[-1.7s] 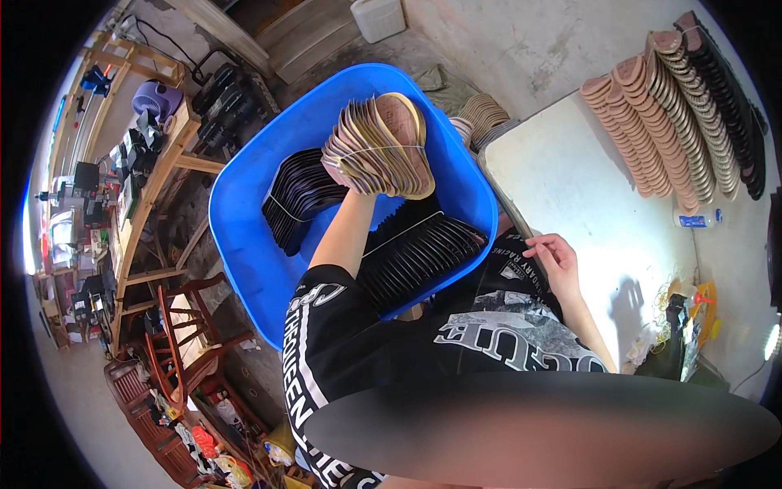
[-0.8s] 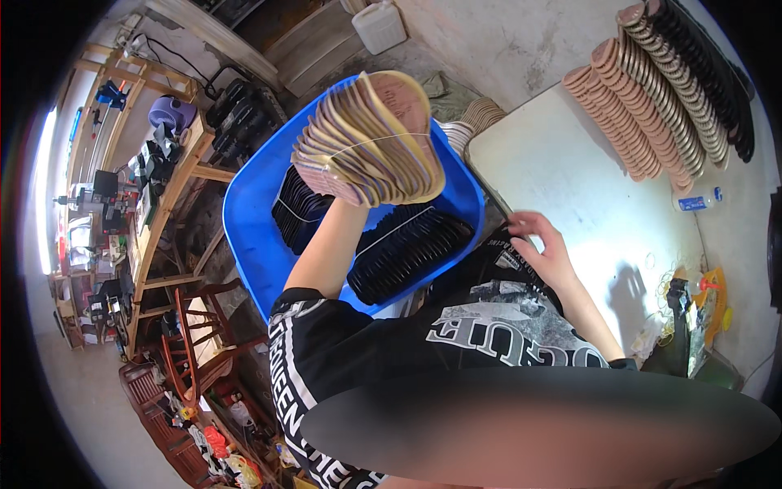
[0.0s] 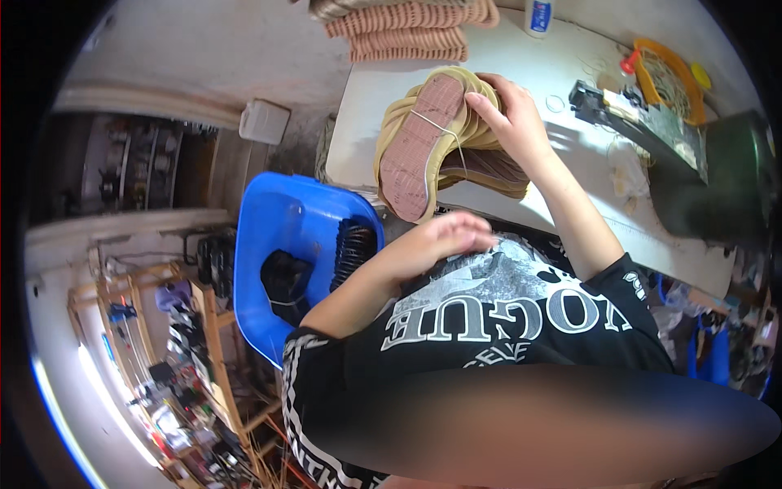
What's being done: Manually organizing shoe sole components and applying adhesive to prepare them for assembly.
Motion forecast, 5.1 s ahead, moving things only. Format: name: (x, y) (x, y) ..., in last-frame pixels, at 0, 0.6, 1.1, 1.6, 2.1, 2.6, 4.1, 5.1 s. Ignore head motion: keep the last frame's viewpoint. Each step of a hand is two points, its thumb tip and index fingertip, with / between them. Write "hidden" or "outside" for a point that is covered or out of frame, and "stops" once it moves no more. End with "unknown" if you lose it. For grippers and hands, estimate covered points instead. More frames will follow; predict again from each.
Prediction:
stack of yellow-edged pink insoles: (450, 141) (460, 137) (458, 159) (454, 148) (435, 144) (432, 149) (438, 147) (431, 144)
pink insole with yellow edge: (418, 144) (441, 147) (448, 156) (441, 158) (419, 178) (414, 183) (427, 148) (460, 118)
left hand: (467, 224)/(478, 222) (412, 107)/(411, 108) (448, 148)/(417, 103) (433, 155)/(420, 122) (410, 178)/(397, 152) (403, 180)/(390, 155) (402, 127)/(393, 113) (436, 110)/(420, 86)
right hand: (466, 104)/(481, 77) (470, 143)/(484, 134) (455, 106)/(457, 103) (469, 50)/(477, 49) (516, 58)/(514, 58) (502, 25)/(502, 27) (495, 117)/(512, 101) (477, 141)/(484, 130)

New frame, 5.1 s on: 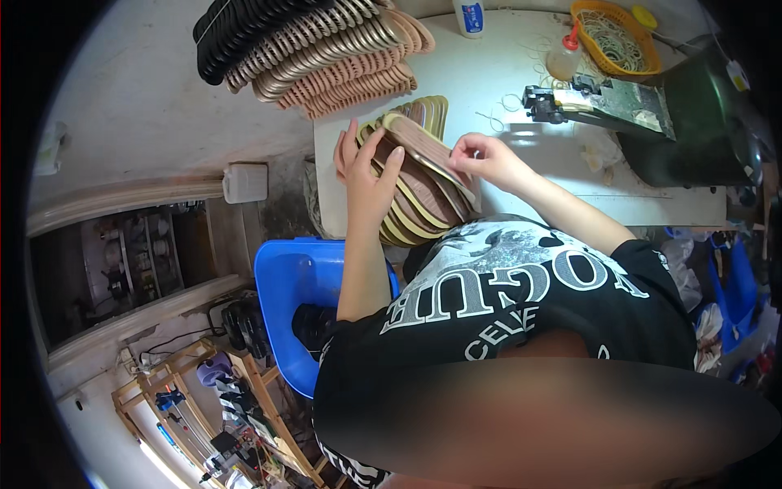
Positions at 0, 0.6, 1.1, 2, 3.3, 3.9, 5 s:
stack of yellow-edged pink insoles: (409, 189) (407, 197) (447, 164) stops
pink insole with yellow edge: (428, 153) (454, 156) (528, 115) (551, 90) (537, 117) (532, 120) (541, 102)
left hand: (403, 155)/(382, 134) (430, 131)/(383, 107) (455, 57)/(474, 70) (529, 127)/(523, 126) (534, 75)/(537, 68) (557, 113)/(540, 81) (538, 56)/(519, 61)
right hand: (449, 169)/(453, 154) (461, 165)/(460, 161) (540, 126)/(535, 118) (565, 102)/(567, 101) (565, 99)/(535, 95) (528, 141)/(521, 147) (558, 157)/(540, 159)

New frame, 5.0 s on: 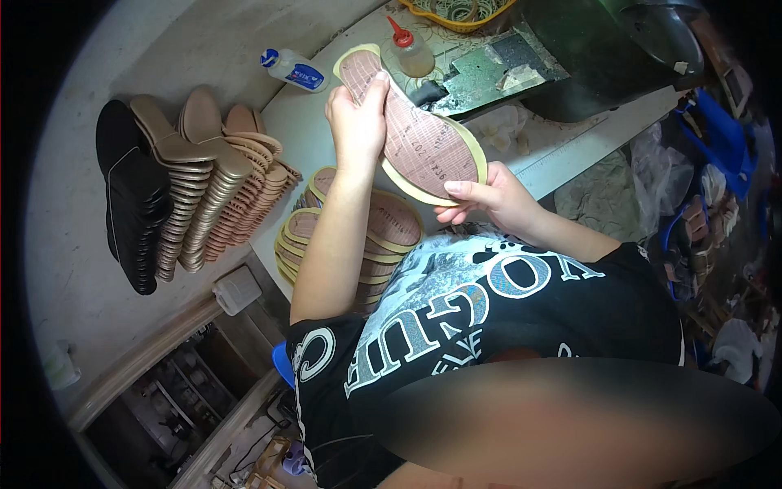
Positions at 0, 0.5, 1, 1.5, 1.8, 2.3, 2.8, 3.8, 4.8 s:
pink insole with yellow edge: (409, 128) (400, 139) (380, 137) (382, 136) (379, 152) (431, 169) (426, 143) (411, 108) (373, 153)
left hand: (381, 77)/(372, 90) (395, 101)/(373, 62) (386, 113)/(368, 110) (390, 108)/(378, 113) (388, 115)/(370, 129) (413, 110)/(406, 148) (401, 111)/(388, 133) (400, 103)/(407, 63) (407, 117)/(388, 128)
right hand: (451, 185)/(438, 192) (428, 161)/(412, 170) (405, 132)/(390, 154) (410, 126)/(404, 151) (416, 124)/(410, 146) (433, 160)/(434, 158) (443, 154)/(441, 156) (424, 121)/(410, 140) (421, 110)/(413, 129)

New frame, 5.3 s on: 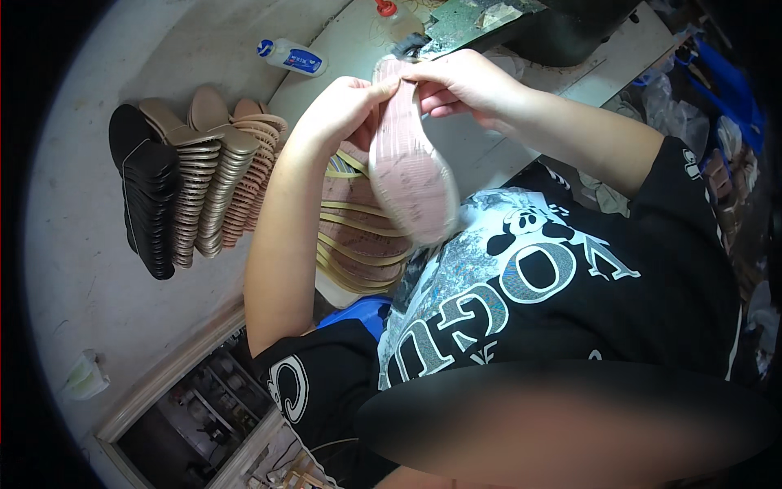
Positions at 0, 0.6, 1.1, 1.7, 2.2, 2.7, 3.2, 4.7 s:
pink insole with yellow edge: (406, 153) (422, 95) (354, 130) (359, 153) (352, 154) (355, 142) (353, 148) (333, 166)
left hand: (396, 82)/(387, 113) (386, 61)/(366, 102) (332, 106)/(355, 105) (351, 126)/(370, 121) (338, 133)/(357, 119) (357, 122)/(355, 107) (372, 127)/(362, 110) (353, 141)/(345, 137)
right hand: (403, 69)/(403, 89) (458, 99)/(450, 110) (405, 151)/(400, 134) (428, 142)/(428, 135) (387, 137)/(395, 119) (390, 120)/(398, 106) (390, 121)/(394, 121) (388, 147)/(380, 133)

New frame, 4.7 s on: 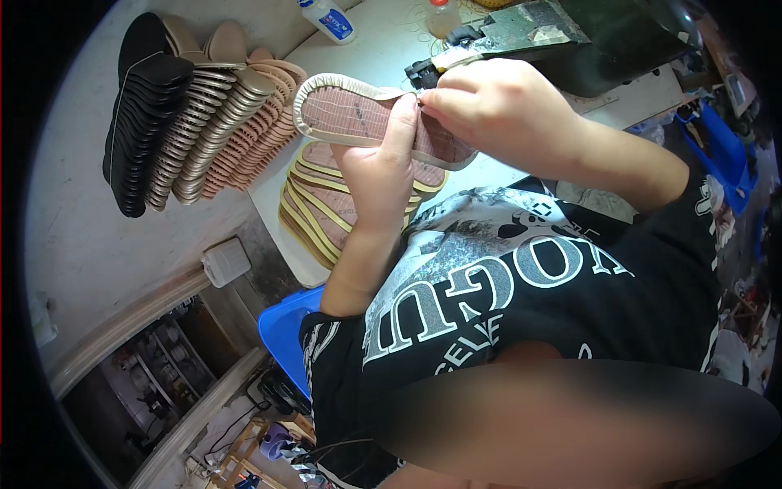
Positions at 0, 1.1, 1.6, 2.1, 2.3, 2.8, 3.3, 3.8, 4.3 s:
pink insole with yellow edge: (385, 120) (450, 104) (433, 82) (456, 127) (446, 118) (477, 150) stops
pink insole with yellow edge: hidden (442, 117) (442, 117) (399, 142) (404, 138) (384, 120) (381, 134) (434, 109) (424, 79)
left hand: (409, 102)/(399, 95) (423, 50)/(409, 51) (392, 34)/(391, 49) (394, 149)/(357, 151) (382, 136)/(365, 141) (386, 129)/(353, 115) (369, 125)/(361, 108) (419, 111)/(391, 80) (397, 54)/(380, 48)
right hand: (444, 120)/(442, 102) (488, 139)/(470, 141) (474, 101)/(462, 114) (479, 151)/(483, 136) (458, 151)/(457, 127) (431, 177)/(423, 148) (418, 165)/(410, 164) (446, 143)/(447, 156) (457, 146)/(437, 141)

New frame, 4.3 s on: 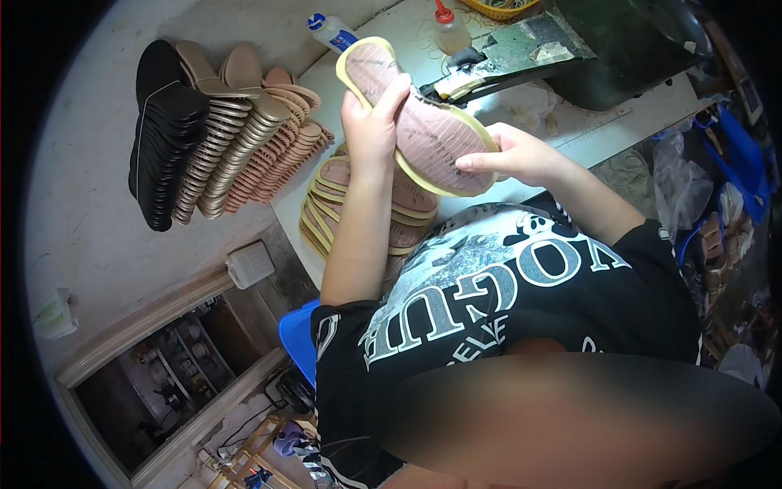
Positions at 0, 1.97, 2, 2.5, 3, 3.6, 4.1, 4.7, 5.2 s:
pink insole with yellow edge: (413, 122) (410, 69) (410, 70) (402, 109) (469, 139) (462, 114) (437, 75) (420, 61) (410, 76)
left hand: (403, 79)/(388, 72) (424, 85)/(415, 83) (424, 87)/(415, 84) (426, 94)/(408, 104) (458, 98)/(449, 132) (437, 86)/(422, 107) (408, 51)/(373, 63) (435, 84)/(403, 65) (438, 88)/(424, 84)
right hand: (461, 169)/(444, 161) (454, 95)/(436, 110) (454, 94)/(437, 110) (456, 84)/(445, 104) (472, 122)/(467, 120) (497, 161)/(488, 164) (466, 110)/(456, 120) (457, 95)/(445, 113) (468, 90)/(450, 107)

